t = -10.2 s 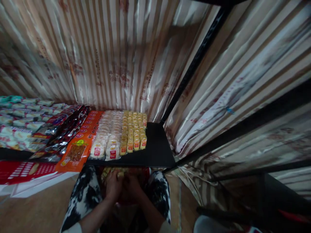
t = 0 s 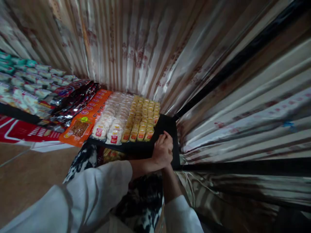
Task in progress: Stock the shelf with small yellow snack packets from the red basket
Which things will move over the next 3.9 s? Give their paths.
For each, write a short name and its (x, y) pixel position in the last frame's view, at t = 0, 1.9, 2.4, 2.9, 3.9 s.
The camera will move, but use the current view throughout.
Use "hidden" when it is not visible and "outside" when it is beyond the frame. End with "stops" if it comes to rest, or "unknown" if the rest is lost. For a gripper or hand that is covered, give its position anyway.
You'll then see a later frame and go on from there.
bunch of small yellow snack packets: hidden hidden hidden (119, 167) (143, 162)

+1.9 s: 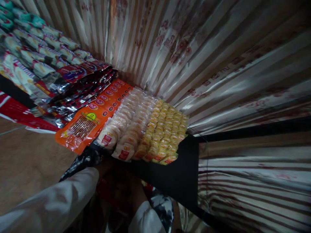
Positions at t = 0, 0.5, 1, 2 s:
bunch of small yellow snack packets: hidden hidden (120, 186) (157, 203)

